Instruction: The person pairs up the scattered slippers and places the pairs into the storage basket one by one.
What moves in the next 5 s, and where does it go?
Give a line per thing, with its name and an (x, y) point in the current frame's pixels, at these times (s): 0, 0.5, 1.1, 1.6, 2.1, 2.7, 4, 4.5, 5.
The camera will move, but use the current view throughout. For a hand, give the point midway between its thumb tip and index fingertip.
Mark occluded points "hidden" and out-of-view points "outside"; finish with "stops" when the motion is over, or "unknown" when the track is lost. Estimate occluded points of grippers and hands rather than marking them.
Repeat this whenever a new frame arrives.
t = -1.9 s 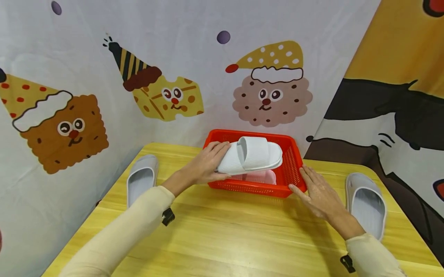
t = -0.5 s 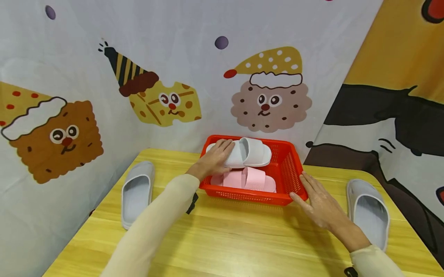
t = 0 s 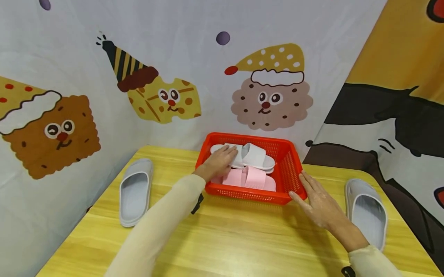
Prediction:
left hand: (236, 158) (237, 158) (236, 161) (237, 162) (237, 166) (238, 169) (199, 173) (168, 168) (148, 171)
right hand: (298, 186) (299, 185) (298, 185) (298, 185) (295, 184) (277, 193) (313, 195) (329, 196) (348, 196)

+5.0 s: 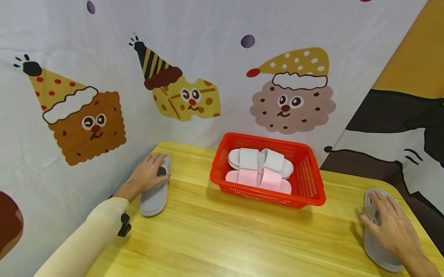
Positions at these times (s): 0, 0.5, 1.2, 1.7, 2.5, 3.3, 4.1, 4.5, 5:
light gray slipper: (155, 186) (155, 186) (155, 186) (156, 184) (158, 182) (159, 185) (162, 180) (164, 182) (168, 186)
light gray slipper: (381, 228) (381, 228) (381, 228) (383, 225) (383, 225) (370, 222) (372, 225) (373, 232) (363, 235)
left hand: (168, 166) (167, 169) (155, 167) (157, 175) (157, 172) (158, 180) (158, 175) (159, 178) (163, 183)
right hand: (368, 204) (382, 207) (389, 213) (384, 214) (388, 227) (374, 221) (374, 229) (374, 234) (368, 233)

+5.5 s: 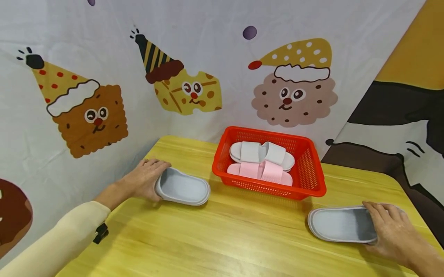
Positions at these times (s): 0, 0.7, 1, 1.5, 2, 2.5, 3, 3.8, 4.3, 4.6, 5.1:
light gray slipper: (173, 185) (179, 193) (180, 195) (185, 199) (193, 202) (204, 202) (212, 207) (223, 212) (227, 216) (226, 216) (229, 219)
light gray slipper: (357, 224) (352, 225) (348, 224) (344, 225) (333, 226) (326, 225) (313, 225) (291, 224) (279, 220) (278, 220) (273, 221)
left hand: (167, 183) (175, 192) (176, 193) (182, 198) (191, 201) (201, 200) (210, 203) (222, 209) (229, 214) (230, 215) (234, 218)
right hand: (364, 225) (357, 226) (354, 223) (351, 224) (340, 229) (332, 231) (321, 230) (293, 225) (281, 222) (279, 222) (273, 222)

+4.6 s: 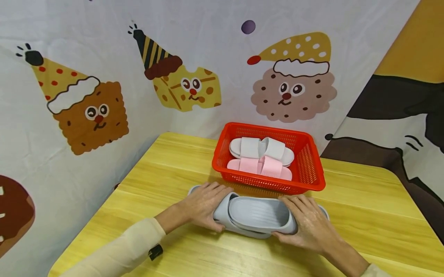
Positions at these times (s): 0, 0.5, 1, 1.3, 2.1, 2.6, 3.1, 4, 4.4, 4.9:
light gray slipper: (226, 211) (229, 214) (231, 214) (234, 217) (237, 215) (234, 214) stops
light gray slipper: (277, 215) (272, 215) (268, 216) (266, 217) (262, 217) (262, 219) (263, 217) (262, 217) stops
left hand: (230, 210) (234, 213) (237, 214) (240, 217) (243, 217) (241, 216) (242, 214) (242, 214) (240, 214) (239, 217)
right hand: (279, 216) (273, 216) (267, 215) (263, 215) (260, 212) (269, 220) (269, 217) (266, 216) (270, 211) (285, 197)

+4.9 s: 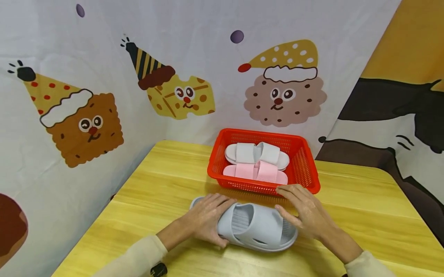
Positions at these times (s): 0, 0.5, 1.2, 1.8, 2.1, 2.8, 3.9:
light gray slipper: (228, 221) (226, 221) (221, 212) (226, 185) (232, 176) (245, 158) (250, 152)
light gray slipper: (257, 225) (257, 226) (256, 216) (263, 186) (268, 173) (277, 154) (274, 149)
left hand: (234, 223) (233, 222) (228, 213) (235, 186) (241, 176) (253, 159) (254, 151)
right hand: (278, 201) (302, 180) (309, 182) stops

